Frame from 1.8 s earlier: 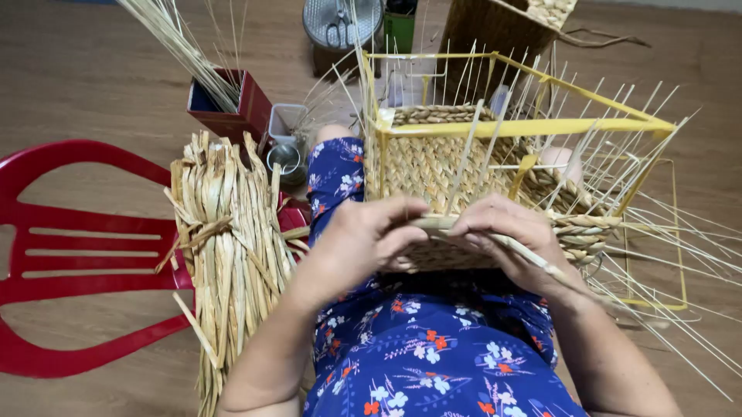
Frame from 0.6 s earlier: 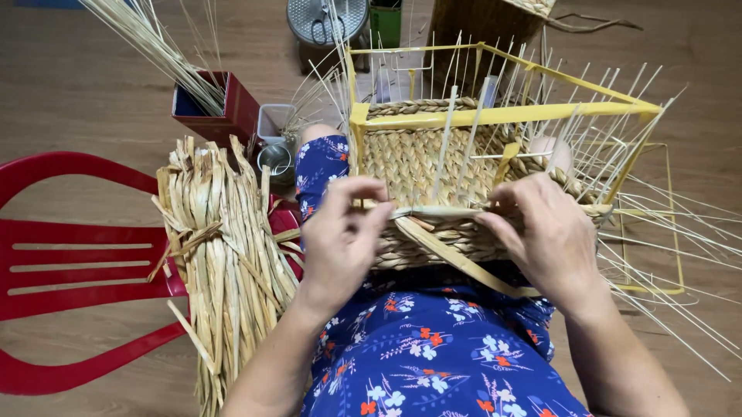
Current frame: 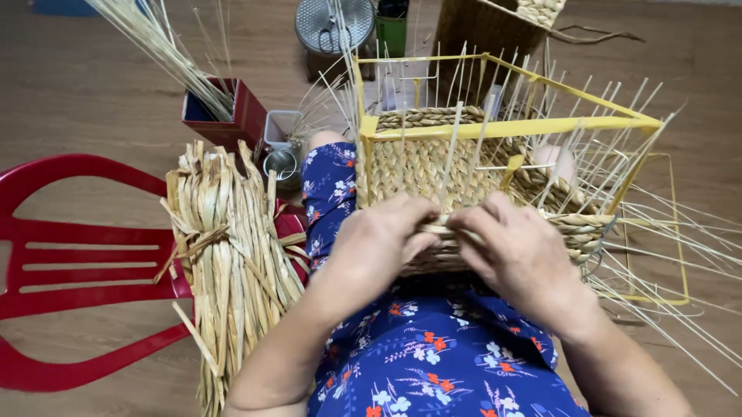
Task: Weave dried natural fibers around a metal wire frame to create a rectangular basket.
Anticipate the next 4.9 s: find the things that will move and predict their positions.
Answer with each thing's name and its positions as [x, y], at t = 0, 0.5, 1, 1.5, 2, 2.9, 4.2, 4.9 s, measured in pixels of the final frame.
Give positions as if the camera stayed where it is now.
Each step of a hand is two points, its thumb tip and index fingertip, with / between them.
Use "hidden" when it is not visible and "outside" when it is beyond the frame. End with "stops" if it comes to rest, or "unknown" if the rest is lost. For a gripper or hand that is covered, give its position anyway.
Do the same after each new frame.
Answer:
dried fiber weaving strand: [446, 229] [544, 192] [499, 222] [504, 221] [511, 221] [507, 265] [506, 197] [523, 231]
left hand: [436, 238]/[436, 207] [428, 222]/[425, 209] [434, 208]/[434, 205] [412, 198]/[412, 187] [455, 223]/[445, 210] [460, 217]/[465, 205] [465, 212]/[459, 204] [451, 210]/[442, 194]
right hand: [460, 245]/[457, 220] [455, 210]/[450, 183] [500, 225]/[492, 205] [518, 221]/[531, 197] [504, 220]/[485, 208] [503, 226]/[531, 218] [515, 236]/[508, 230] [558, 230]/[573, 221]

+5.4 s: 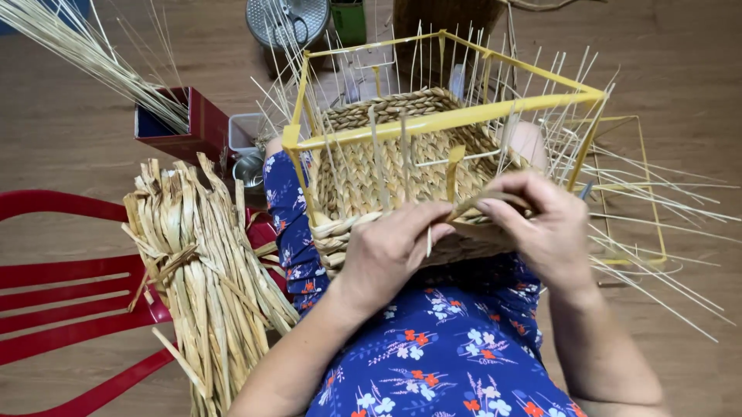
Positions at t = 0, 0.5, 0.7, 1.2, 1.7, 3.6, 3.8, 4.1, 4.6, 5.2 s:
dried fiber weaving strand: [481, 229] [448, 223] [460, 232] [483, 235] [480, 233] [480, 233] [480, 233] [456, 228] [447, 226] [464, 230]
long dried fiber strand: hidden hidden hidden hidden hidden hidden hidden [221, 262] [191, 272] [570, 233]
left hand: [449, 229]/[447, 208] [433, 218]/[423, 212] [433, 207]/[421, 195] [442, 207]/[446, 193] [396, 223]/[395, 208] [228, 227]/[224, 214] [218, 215]/[213, 208] [226, 225]/[217, 223] [160, 238]/[166, 237] [400, 261]/[403, 238]
right hand: [486, 206]/[492, 193] [441, 209]/[434, 189] [465, 206]/[454, 187] [500, 176]/[494, 165] [511, 206]/[521, 197] unknown

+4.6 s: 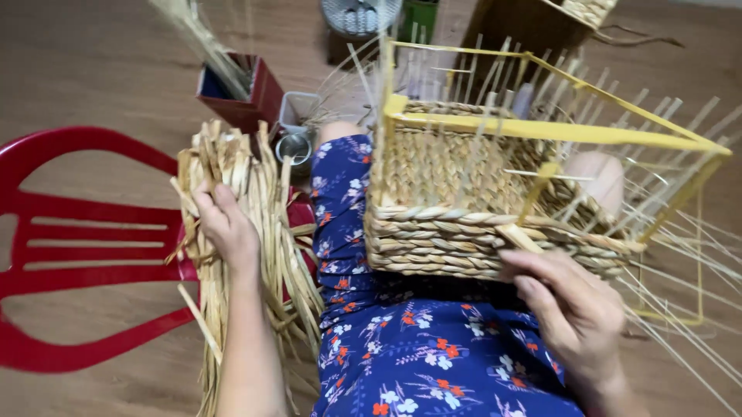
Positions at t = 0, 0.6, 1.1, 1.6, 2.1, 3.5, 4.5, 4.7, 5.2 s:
dried fiber weaving strand: [527, 246] [553, 254] [554, 258] [551, 258] [543, 257] [567, 262] [538, 261] [554, 273] [575, 267]
long dried fiber strand: [238, 232] [673, 283] [664, 352] [504, 217] [661, 297] [705, 338] [714, 206] [696, 269] [678, 285]
wide pale dried fiber strand: hidden hidden hidden hidden hidden [600, 244] [558, 317] [572, 329] [604, 335]
left hand: [217, 192]/[221, 193] [476, 270]/[487, 248] [510, 216]/[504, 207] [505, 206]/[493, 210] [507, 205]/[495, 208] [520, 253]/[541, 232] [516, 239]/[523, 224] [529, 230]/[544, 216] [561, 233]/[569, 214]
right hand: [523, 274]/[514, 254] [674, 276]/[664, 254] unknown

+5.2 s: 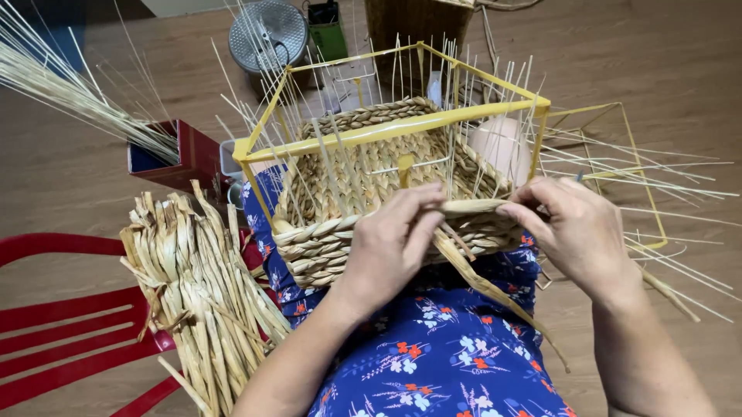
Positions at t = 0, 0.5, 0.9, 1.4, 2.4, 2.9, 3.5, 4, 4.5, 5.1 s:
long dried fiber strand: [556, 226] [575, 216] [549, 237] [583, 270] [516, 264] [500, 257] [575, 243] [619, 157] [584, 204] [551, 214]
wide pale dried fiber strand: [499, 295] [490, 291] [588, 201] [597, 164] [500, 208] [507, 215] [504, 226] [518, 281] [526, 275] [637, 205]
left hand: [439, 213]/[439, 194] [420, 203]/[416, 195] [449, 231]/[449, 203] [442, 218]/[439, 207] [462, 210]/[467, 196] [445, 226]/[449, 173] [458, 220]/[457, 208] [471, 206]/[468, 201] [453, 201]/[447, 185] [492, 210]/[478, 211]
right hand: [503, 210]/[518, 200] [506, 219]/[521, 200] [481, 243]/[470, 218] [467, 205]/[465, 171] [484, 217]/[486, 198] [496, 268]/[505, 243] [488, 199]/[495, 169] [513, 201]/[518, 176] [531, 215]/[551, 202] [552, 223]/[557, 207]

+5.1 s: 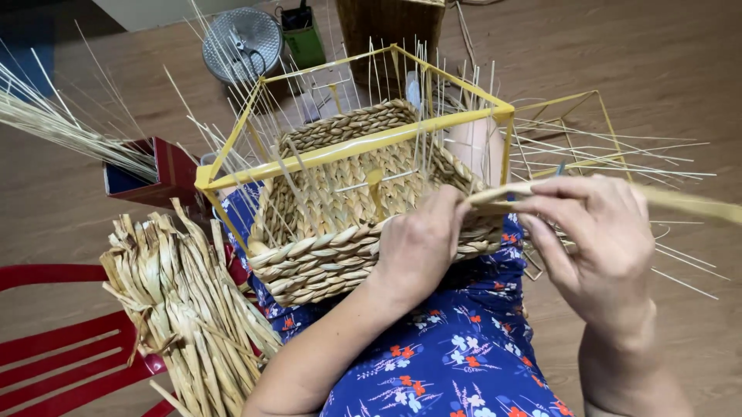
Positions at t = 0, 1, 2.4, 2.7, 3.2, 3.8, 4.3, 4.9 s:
long dried fiber strand: [522, 208] [533, 268] [617, 166] [621, 230] [586, 167] [531, 188] [522, 215] [528, 207]
wide pale dried fiber strand: [603, 193] [621, 208] [593, 285] [570, 284] [585, 292] [564, 278] [591, 229] [526, 75]
left hand: [466, 207]/[452, 209] [475, 210]/[478, 191] [467, 209]/[470, 201] [470, 211]/[471, 202] [466, 199]/[471, 189] [471, 192]/[462, 164] [506, 235]/[505, 186] [498, 221]/[479, 217]
right hand: [522, 217]/[526, 201] [521, 213]/[528, 183] [509, 195]/[500, 184] [496, 211]/[493, 191] [493, 203]/[496, 193] [518, 194]/[533, 185] [550, 230]/[544, 208] [493, 182]/[485, 164]

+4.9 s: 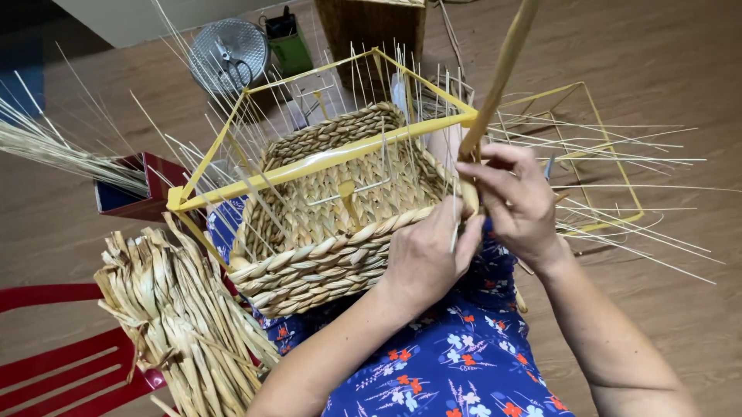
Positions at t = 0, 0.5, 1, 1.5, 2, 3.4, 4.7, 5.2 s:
woven basket on yellow wire frame: [336, 183] [340, 186] [340, 183] [338, 190] [335, 189] [363, 177] [339, 180] [322, 185]
long dried fiber strand: [510, 206] [489, 211] [502, 228] [535, 226] [488, 204] [262, 202] [227, 250] [221, 199]
wide pale dried fiber strand: [501, 75] [273, 184] [477, 136] [546, 180] [501, 181] [347, 299] [317, 305] [284, 326]
left hand: [482, 221]/[463, 217] [471, 204]/[467, 195] [460, 191]/[464, 179] [457, 230]/[478, 185] [480, 204]/[474, 183] [208, 240]/[205, 227] [217, 239]/[221, 229] [209, 226]/[214, 220]
right hand: [475, 182]/[466, 166] [468, 161]/[466, 134] [548, 181]/[527, 174] [613, 160]/[565, 162] [509, 175]/[500, 162] [523, 189]/[518, 157] [239, 217]/[244, 217] [231, 262]/[218, 256]

